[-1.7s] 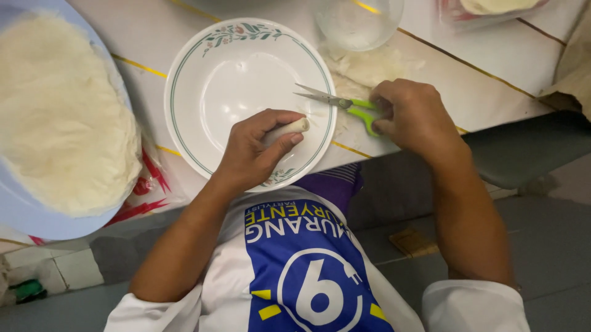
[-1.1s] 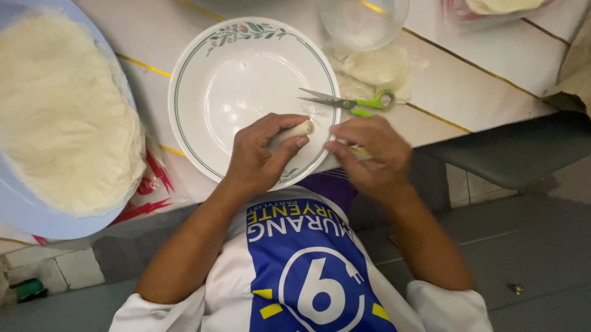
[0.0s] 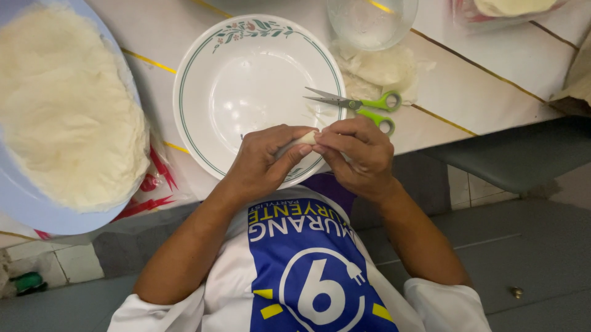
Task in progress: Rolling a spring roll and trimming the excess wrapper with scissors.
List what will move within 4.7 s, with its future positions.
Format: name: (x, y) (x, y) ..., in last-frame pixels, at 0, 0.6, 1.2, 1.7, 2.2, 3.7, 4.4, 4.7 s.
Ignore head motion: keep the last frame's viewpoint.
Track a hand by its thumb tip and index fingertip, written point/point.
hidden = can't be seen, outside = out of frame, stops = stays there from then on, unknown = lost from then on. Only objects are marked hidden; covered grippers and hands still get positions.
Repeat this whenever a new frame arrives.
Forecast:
right hand: (316, 143)/(314, 140) (315, 140)/(315, 138) (323, 145)/(332, 129) (317, 146)/(317, 137) (316, 145)/(318, 137) (323, 146)/(323, 136) (320, 142)/(318, 136) (324, 148)/(334, 131)

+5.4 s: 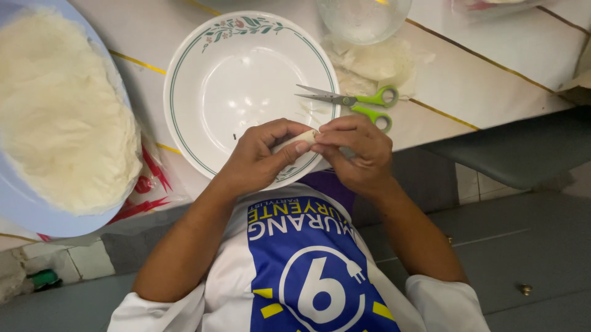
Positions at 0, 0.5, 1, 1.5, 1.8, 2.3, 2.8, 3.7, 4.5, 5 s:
green-handled scissors: (348, 101) (348, 101) (349, 102) (350, 102) (353, 122) (384, 115) (347, 155) (347, 154) (351, 148) (379, 124)
white spring roll: (295, 142) (296, 138) (293, 144) (285, 137) (283, 135) (284, 135) (301, 140) (306, 141) (311, 137) (313, 136)
left hand: (307, 143)/(315, 133) (303, 139)/(312, 129) (304, 146)/(310, 131) (291, 140)/(302, 129) (288, 138)/(299, 127) (288, 140)/(299, 129) (307, 143)/(319, 134) (313, 146)/(323, 143) (321, 138)/(328, 139) (320, 139)/(331, 130)
right hand: (312, 145)/(315, 137) (374, 124)/(379, 110) (382, 124)/(382, 99) (380, 128)/(377, 106) (385, 130)/(379, 109) (389, 144)/(394, 119) (362, 187)/(357, 151) (362, 185)/(358, 149) (366, 174)/(360, 151) (391, 156)/(397, 127)

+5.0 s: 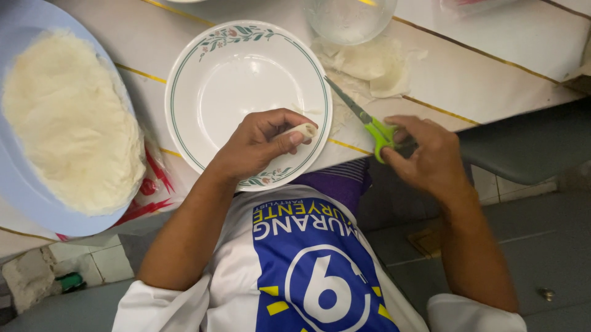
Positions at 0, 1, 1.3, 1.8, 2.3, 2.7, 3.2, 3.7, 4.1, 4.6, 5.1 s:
green-handled scissors: (368, 121) (366, 101) stops
white spring roll: (297, 134) (288, 135) (282, 138) (283, 139) (283, 140) (284, 141) (281, 142) (276, 142) (273, 143) (274, 135) (256, 111)
left hand: (303, 136)/(316, 127) (291, 138)/(304, 128) (289, 140)/(306, 133) (285, 139)/(304, 134) (282, 139)/(300, 130) (283, 142)/(300, 127) (291, 143)/(303, 131) (288, 143)/(298, 129) (289, 146)/(290, 126) (277, 135)/(285, 117) (246, 100)/(256, 86)
right hand: (382, 152)/(386, 123) (306, 137)/(306, 122) (296, 136)/(296, 130) (296, 143)/(302, 128) (292, 143)/(299, 134) (293, 147)/(304, 130) (297, 140)/(299, 133) (300, 139)/(302, 129) (289, 141)/(296, 134) (311, 123)/(303, 123) (355, 111)/(360, 104)

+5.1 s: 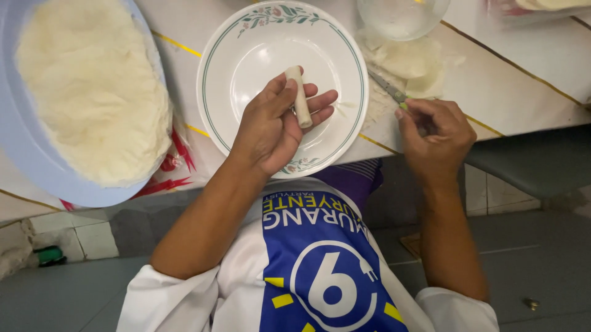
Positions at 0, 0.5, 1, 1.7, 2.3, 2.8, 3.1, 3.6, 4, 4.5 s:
green-handled scissors: (400, 99) (400, 99) (400, 99) (400, 99) (400, 99) (400, 99) (400, 99) (400, 99) (410, 104) (412, 106)
white spring roll: (299, 97) (303, 97) (314, 99) (322, 105) (324, 122) (321, 122) (320, 124) (312, 123) (319, 126) (319, 125)
left hand: (294, 84)/(302, 71) (299, 81)/(305, 71) (310, 89)/(303, 80) (322, 97)/(313, 91) (336, 125)/(331, 113) (337, 128)/(327, 111) (338, 134)/(329, 116) (327, 131)/(317, 112) (334, 137)/(319, 121) (331, 133)/(327, 109)
right hand: (398, 109)/(406, 102) (401, 110)/(400, 106) (333, 137)/(350, 123) (343, 124)/(356, 119) (347, 128)/(361, 121) (348, 128)/(355, 118) (348, 122)/(353, 121) (380, 118)/(381, 118) (422, 120)/(427, 111) (432, 132)/(445, 120)

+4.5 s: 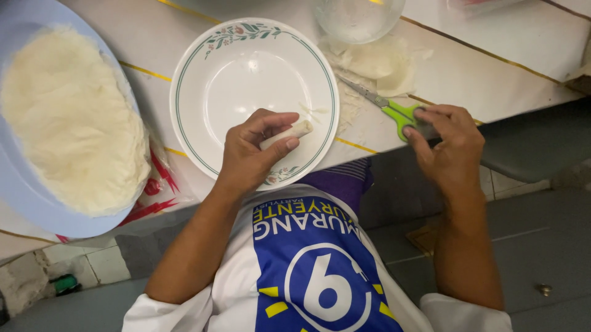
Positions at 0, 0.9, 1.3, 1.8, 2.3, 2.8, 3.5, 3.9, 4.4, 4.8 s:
green-handled scissors: (384, 104) (385, 125) (391, 130) (421, 101) (411, 80) (406, 75) (430, 83) (432, 84) stops
white spring roll: (287, 136) (277, 137) (251, 119) hidden hidden hidden hidden hidden hidden hidden
left hand: (299, 141)/(293, 119) (285, 142)/(288, 120) (255, 121)/(262, 107) unknown
right hand: (405, 129)/(416, 115) (411, 150)/(408, 122) (413, 155)/(410, 129) (390, 122)/(409, 107) (379, 101)/(400, 87) (374, 99)/(392, 84) (391, 100)/(410, 90) (393, 99)/(409, 90) (393, 101)/(412, 86) (399, 99)/(417, 85)

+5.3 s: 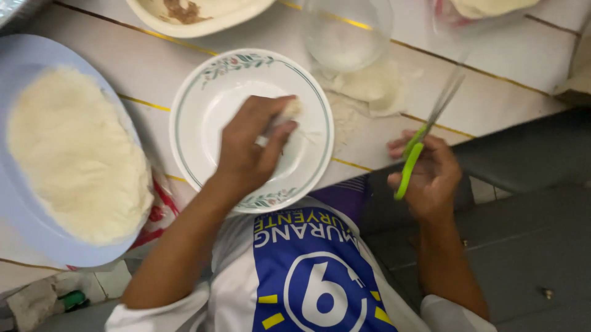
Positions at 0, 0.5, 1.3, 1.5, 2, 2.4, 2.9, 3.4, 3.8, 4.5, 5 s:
green-handled scissors: (426, 129) (371, 165) (349, 178) (349, 179) (346, 182) stops
white spring roll: (282, 118) (337, 136) (334, 149) (333, 149) (328, 150) stops
left hand: (292, 121)/(290, 96) (345, 139)/(352, 120) (339, 152)/(347, 136) (338, 153)/(347, 137) (335, 156)/(345, 139) (336, 155)/(344, 142) (335, 154)/(343, 144) (336, 153)/(343, 149) (339, 159)/(340, 148) (340, 159)/(341, 151) (339, 157)/(341, 155)
right hand: (382, 179)/(407, 134) (365, 210)/(363, 177) (342, 220)/(341, 191) (340, 220)/(340, 192) (338, 220)/(337, 195) (338, 222)/(335, 195) (337, 220)/(335, 197) (335, 221)/(334, 199) (339, 228)/(334, 202) (339, 224)/(330, 199) (336, 223)/(331, 200)

